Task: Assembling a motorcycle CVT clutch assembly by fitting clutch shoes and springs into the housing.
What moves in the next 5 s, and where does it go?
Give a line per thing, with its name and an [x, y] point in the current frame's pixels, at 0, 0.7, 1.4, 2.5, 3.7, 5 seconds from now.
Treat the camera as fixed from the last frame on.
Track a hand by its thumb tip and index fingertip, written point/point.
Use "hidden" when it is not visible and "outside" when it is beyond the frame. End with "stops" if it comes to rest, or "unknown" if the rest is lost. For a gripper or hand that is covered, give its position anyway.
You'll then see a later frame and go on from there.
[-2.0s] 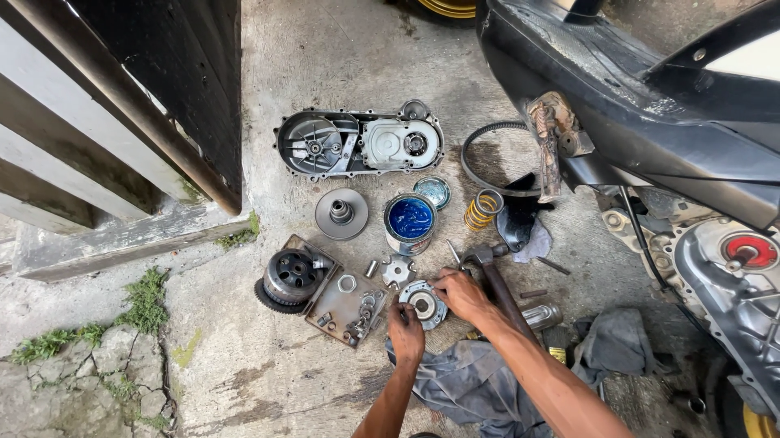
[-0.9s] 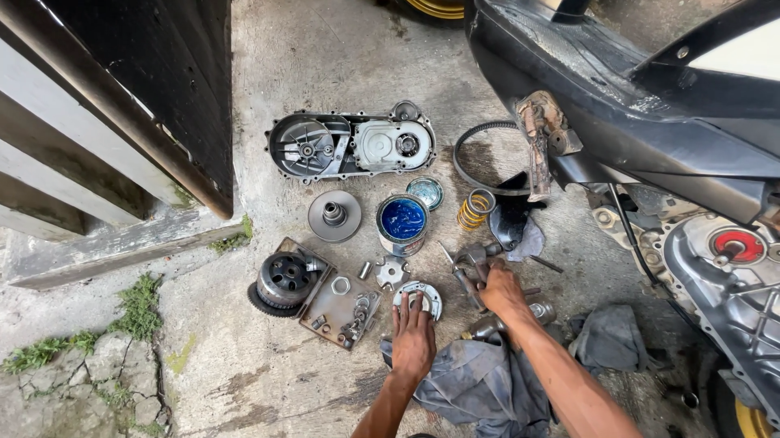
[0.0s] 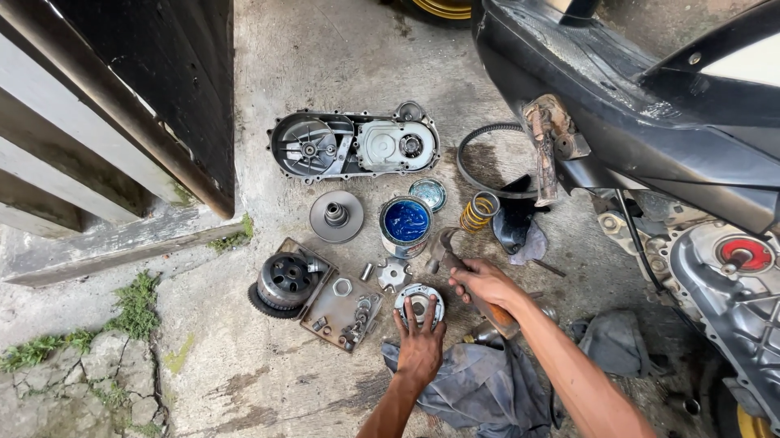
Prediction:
claw hammer with wooden handle: [475, 286] [468, 279] [466, 281] [494, 292] [500, 294] [500, 294]
left hand: [431, 342]/[437, 326] [432, 341]/[437, 325] [432, 339]/[435, 326] [405, 304]/[404, 302] [442, 350]/[409, 282] [443, 340]/[399, 294]
right hand: [453, 274]/[452, 280] [449, 276]/[449, 279] [449, 277]/[449, 282] [487, 292]/[490, 265] [448, 302]/[446, 296] [432, 297]/[428, 289]

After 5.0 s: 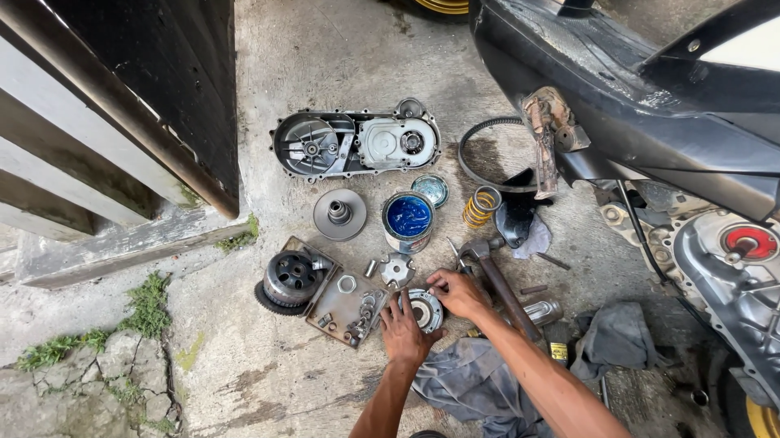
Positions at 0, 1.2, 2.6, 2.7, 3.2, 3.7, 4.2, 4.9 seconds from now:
claw hammer with wooden handle: [502, 288] [502, 288] [475, 297] [474, 299] [472, 289] [469, 297] [463, 296] [497, 287]
left hand: [446, 335]/[401, 290] [447, 334]/[397, 291] [441, 331]/[418, 293] [441, 330]/[419, 293] [441, 329]/[420, 294] [441, 329]/[401, 291] [441, 329]/[402, 294] [442, 329]/[417, 295]
right hand: [434, 292]/[430, 285] [443, 288]/[435, 278] [455, 286]/[452, 290] [454, 290]/[456, 299] [455, 280]/[455, 285] [448, 293]/[449, 297] [449, 292]/[455, 297] [490, 292]/[494, 269]

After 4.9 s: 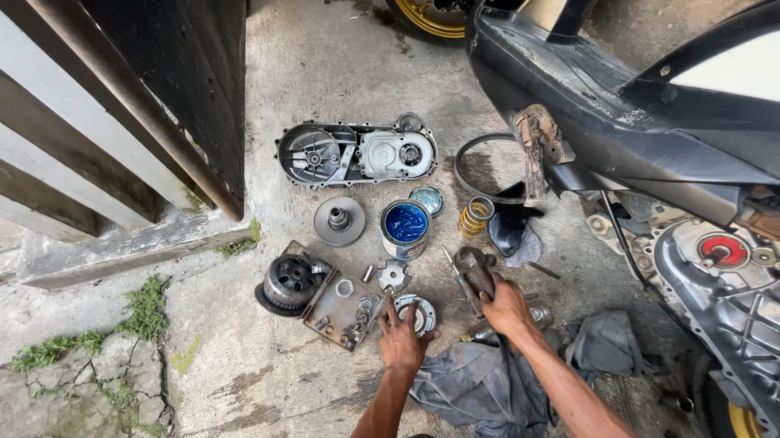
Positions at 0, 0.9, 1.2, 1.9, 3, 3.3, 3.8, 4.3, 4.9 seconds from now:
round metal clutch shoe assembly: [416, 315] [415, 317] [412, 320] [411, 319] [393, 309] [392, 311] [413, 310] stops
claw hammer with wooden handle: [491, 293] [499, 299] [500, 306] [500, 306] [500, 306] [500, 306] [500, 306] [496, 300] [526, 293]
left hand: [438, 335]/[414, 301] [440, 340]/[390, 297] [435, 346]/[383, 312] [428, 347]/[388, 310] [360, 294]/[386, 293] [360, 296]/[386, 294] [388, 312]/[383, 315] [364, 303]/[360, 293] [362, 289]/[360, 288]
right hand: [485, 298]/[489, 276] [491, 304]/[502, 284] [480, 294]/[496, 268] [425, 318]/[431, 306] [409, 301]/[410, 289] [390, 347]/[409, 287] [421, 340]/[420, 284] [452, 289]/[459, 274] [519, 298]/[522, 276]

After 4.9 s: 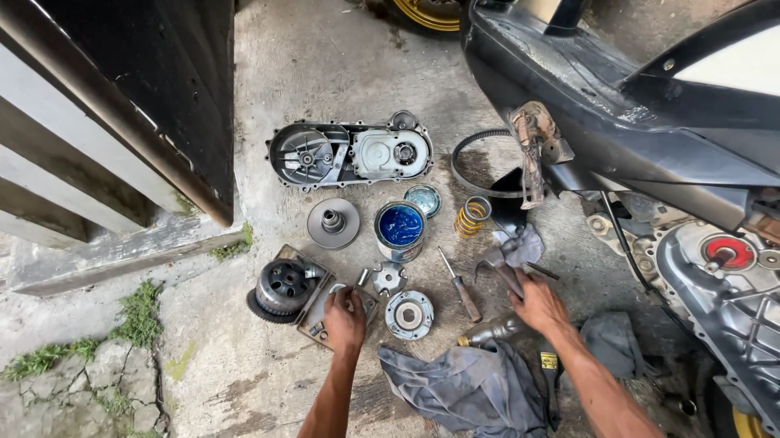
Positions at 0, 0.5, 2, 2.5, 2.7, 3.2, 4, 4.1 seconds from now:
left hand: [355, 293]/[353, 292] [366, 290]/[367, 284] [390, 298]/[394, 298] [416, 324]/[398, 290] [423, 349]/[398, 291] [418, 346]/[397, 289] [424, 319]/[400, 289] [423, 319]/[400, 290]
right hand: [514, 298]/[517, 275] [515, 286]/[520, 264] [413, 295]/[409, 286] [423, 302]/[420, 293] [433, 308]/[430, 296] [425, 308]/[426, 307] [420, 309]/[419, 305] [420, 310]/[419, 306]

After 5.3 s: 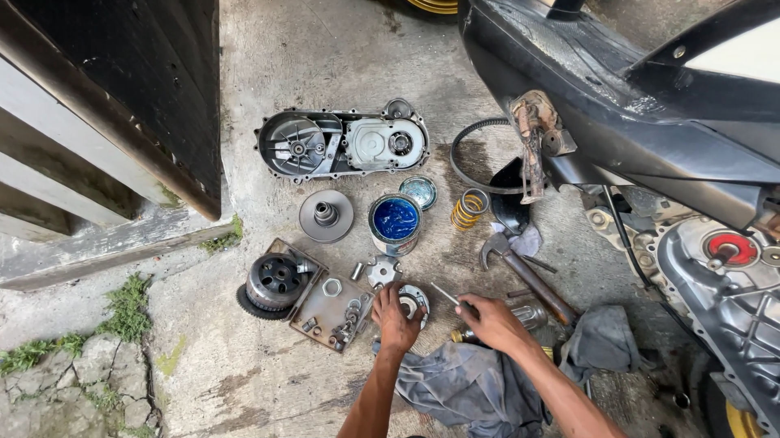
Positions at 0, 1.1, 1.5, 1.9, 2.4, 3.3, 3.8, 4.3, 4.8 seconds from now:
flat screwdriver with brown handle: [463, 307] [445, 319] [440, 317] [438, 309] [430, 297] hidden hidden [422, 281] [461, 275]
left hand: [426, 311]/[404, 283] [427, 306]/[408, 281] [424, 304]/[407, 280] [423, 305]/[405, 282] [425, 303]/[403, 283] [422, 294]/[402, 282] [419, 294]/[404, 280] [419, 292]/[405, 281] [427, 298]/[412, 281]
right hand: [464, 312]/[459, 303] [453, 330]/[453, 314] [465, 337]/[442, 305] [452, 323]/[452, 327] [445, 297]/[445, 301] [443, 292]/[440, 295] [432, 286]/[435, 290] [435, 275]/[431, 269] [468, 282]/[462, 275]

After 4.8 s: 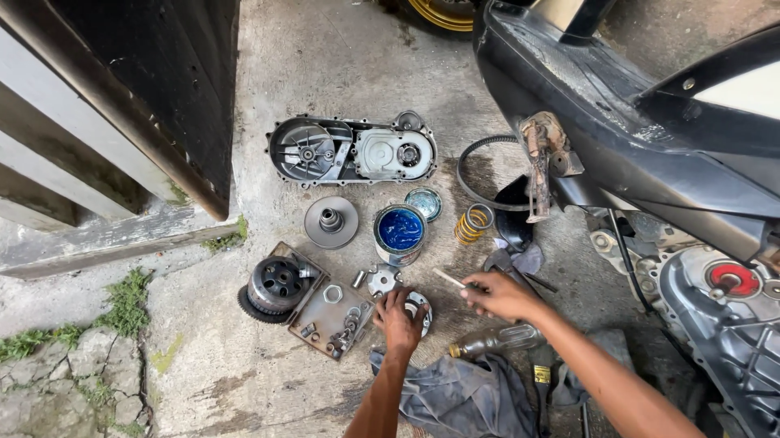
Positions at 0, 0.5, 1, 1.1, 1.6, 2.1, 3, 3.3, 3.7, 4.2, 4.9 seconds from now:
round metal clutch shoe assembly: [414, 311] [417, 312] [417, 317] [416, 315] [416, 320] [415, 318] [417, 314] [421, 312] [422, 311] [416, 309] [350, 306]
claw hammer with wooden handle: [520, 280] [520, 280] [520, 280] [520, 280] [520, 280] [520, 280] [520, 280] [537, 294] stops
flat screwdriver with brown handle: [467, 287] [469, 286] [453, 302] [448, 317] [444, 309] [450, 307] [462, 289] [445, 302] [445, 302] [445, 302] [399, 321]
left hand: [428, 308]/[415, 291] [433, 311]/[418, 289] [431, 340]/[407, 291] [428, 340]/[407, 292] [427, 338]/[406, 291] [426, 339]/[406, 290] [430, 344]/[414, 289] [436, 343]/[416, 289] [446, 337]/[413, 287] [383, 294]/[393, 289] [312, 296]/[337, 286]
right hand: [472, 294]/[466, 288] [451, 295]/[452, 280] [443, 305]/[445, 290] [437, 316]/[436, 306] [427, 310]/[424, 297] [430, 306]/[428, 293] [485, 282]/[485, 272] [525, 293]/[534, 283] [440, 304]/[444, 306] [430, 308]/[435, 304] [419, 305]/[402, 302]

